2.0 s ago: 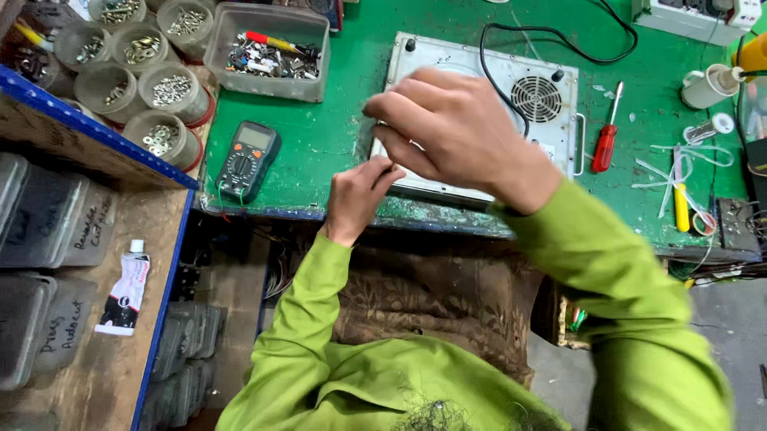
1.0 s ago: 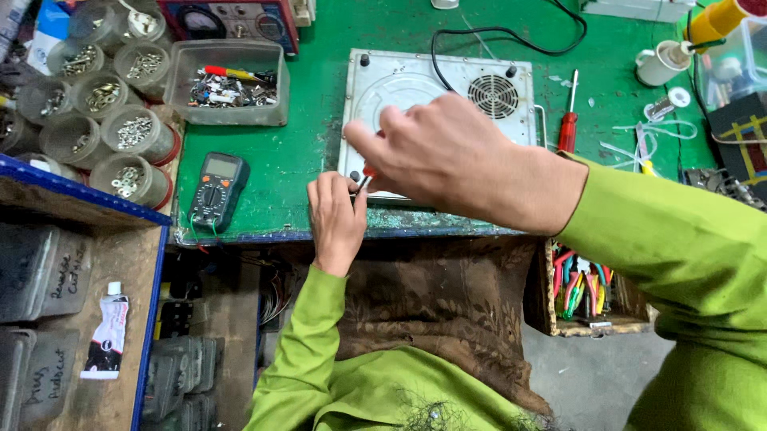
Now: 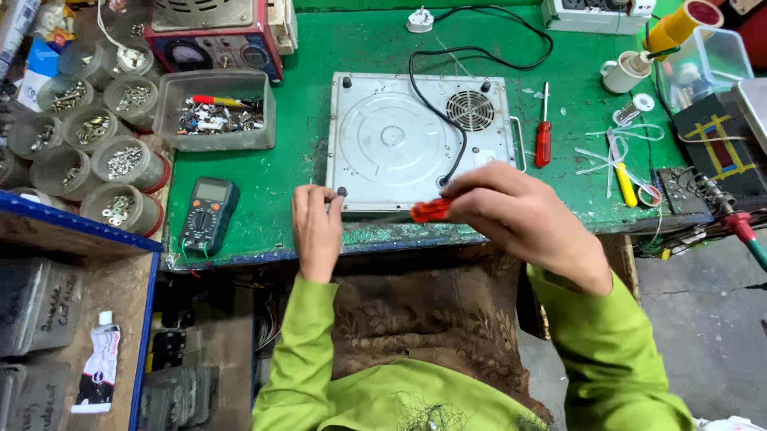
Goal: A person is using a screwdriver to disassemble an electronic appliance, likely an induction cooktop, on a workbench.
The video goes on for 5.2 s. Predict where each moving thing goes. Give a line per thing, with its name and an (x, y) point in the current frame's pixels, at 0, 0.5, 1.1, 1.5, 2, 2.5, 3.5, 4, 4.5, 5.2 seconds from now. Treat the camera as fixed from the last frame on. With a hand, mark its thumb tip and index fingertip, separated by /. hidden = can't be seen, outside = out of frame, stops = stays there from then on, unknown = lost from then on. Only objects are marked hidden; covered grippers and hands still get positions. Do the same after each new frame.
large red-handled screwdriver: (422, 213) (498, 234) (644, 250) (591, 193) (348, 144) (302, 151) (310, 163) (318, 163) (314, 160) (309, 156)
left hand: (342, 201)/(334, 203) (327, 196)/(319, 197) (555, 205)/(558, 194) (496, 204)/(526, 193) (348, 182)/(348, 170) (326, 185)/(326, 176) (327, 185)/(336, 169) (335, 181)/(318, 190) (330, 180)/(318, 185) (332, 183)/(329, 173)
right hand: (458, 213)/(449, 216) (532, 249)/(537, 229) (669, 254)/(715, 226) (611, 195)/(652, 167) (350, 126)/(357, 109) (300, 129)/(296, 123) (311, 155)/(315, 163) (284, 158)/(306, 126) (266, 159)/(292, 111) (294, 139)/(315, 135)

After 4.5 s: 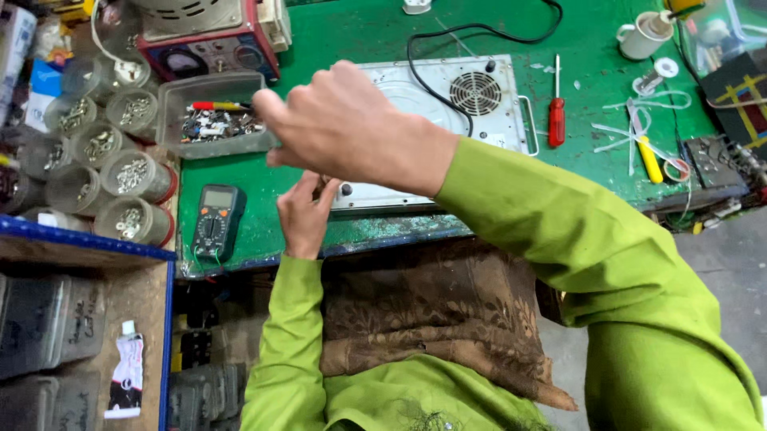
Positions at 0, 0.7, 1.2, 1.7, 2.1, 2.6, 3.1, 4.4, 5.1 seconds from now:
large red-handled screwdriver: (317, 164) (310, 162) (323, 147) (322, 154) (317, 170) (319, 170) (315, 171) (391, 150) (408, 151)
left hand: (337, 179)/(326, 185) (340, 183)/(336, 172) (344, 185)/(334, 177) (339, 196)/(337, 190) (342, 199)/(332, 189) (339, 199)/(333, 190) (342, 199)/(338, 185) (334, 191)/(332, 185) (336, 191)/(340, 183)
right hand: (269, 167)/(290, 116) (294, 145)/(314, 139) (292, 163)/(292, 139) (324, 180)/(321, 178) (320, 188)/(319, 182) (318, 187)/(320, 184) (318, 189)/(320, 188) (369, 175)/(363, 158) (383, 174)/(381, 158)

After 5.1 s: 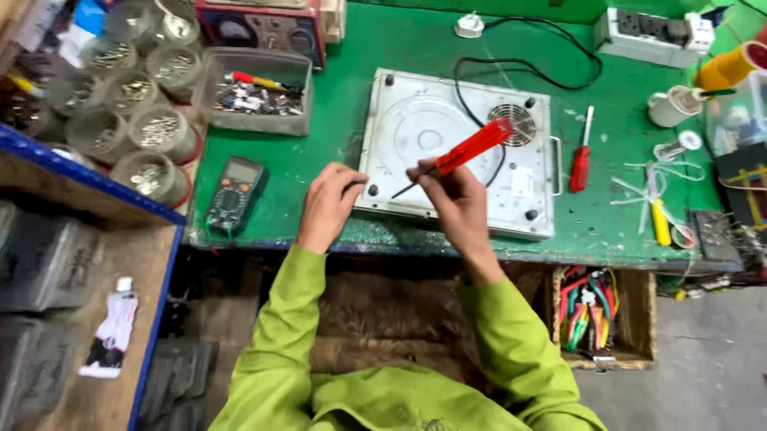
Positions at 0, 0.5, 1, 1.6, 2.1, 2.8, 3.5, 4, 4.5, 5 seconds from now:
large red-handled screwdriver: (451, 160) (575, 154) (701, 213) (474, 109) (358, 91) (365, 83) (378, 87) (368, 86) (376, 96) (378, 93)
left hand: (364, 185)/(369, 178) (448, 186)/(456, 180) (610, 222)/(610, 219) (435, 175)/(439, 159) (368, 132)/(371, 126) (371, 129)/(375, 126) (381, 134)/(378, 129) (374, 135)/(383, 121) (374, 146)/(361, 144) (380, 142)/(363, 141)
right hand: (421, 178)/(422, 161) (552, 169)/(557, 142) (672, 210)/(705, 192) (458, 122)/(513, 34) (361, 78)/(367, 87) (361, 81)/(368, 64) (382, 102)/(361, 55) (377, 93)/(358, 78) (362, 113)/(368, 114) (355, 124)/(362, 112)

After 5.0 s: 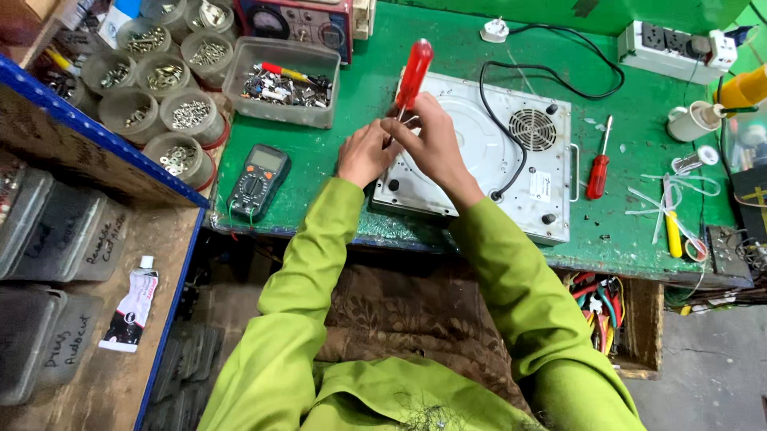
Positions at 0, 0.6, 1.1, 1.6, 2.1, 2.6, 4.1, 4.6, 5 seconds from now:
large red-handled screwdriver: (407, 93) (400, 105) (409, 101) (403, 99) (498, 115) (702, 225) hidden hidden hidden
left hand: (402, 142)/(384, 140) (397, 142)/(382, 140) (399, 140)/(385, 142) (397, 139)/(384, 145) (391, 145)/(379, 148) (489, 150)/(499, 146) (402, 103)/(404, 103) (406, 97)/(412, 94) (410, 101)/(415, 95)
right hand: (383, 122)/(391, 110) (381, 123)/(382, 114) (391, 123)/(386, 115) (393, 124)/(391, 115) (465, 134)/(468, 122) (692, 219)/(680, 208) unknown

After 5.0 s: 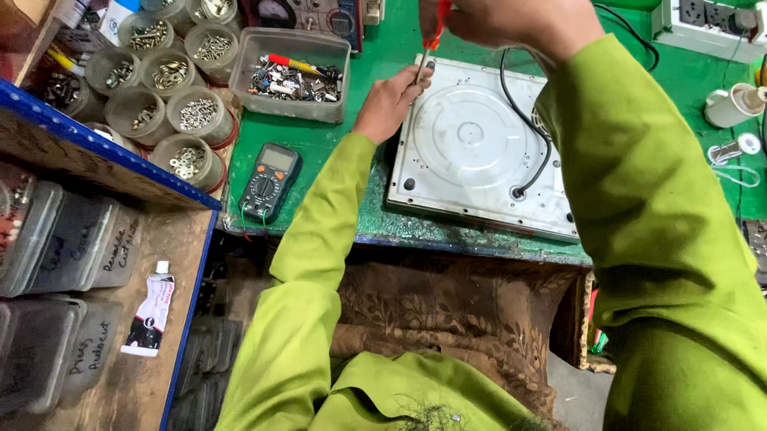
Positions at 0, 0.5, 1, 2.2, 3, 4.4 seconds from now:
large red-handled screwdriver: hidden (433, 37) (430, 24) (428, 24) (425, 22) (420, 37)
left hand: (425, 84)/(430, 77) (428, 86)/(431, 79) (414, 99)/(407, 95) (418, 102)/(399, 101) stops

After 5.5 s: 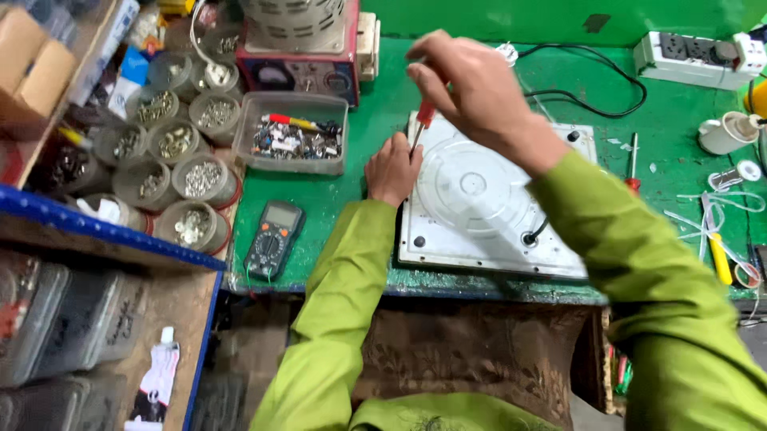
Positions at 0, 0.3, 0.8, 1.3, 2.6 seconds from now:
large red-handled screwdriver: (425, 113) (427, 118) (421, 117) (410, 122) (426, 120)
right hand: (413, 67)/(414, 64) (417, 48)/(421, 84) (432, 61)/(422, 54) (420, 59)/(405, 55) (437, 55)/(417, 53)

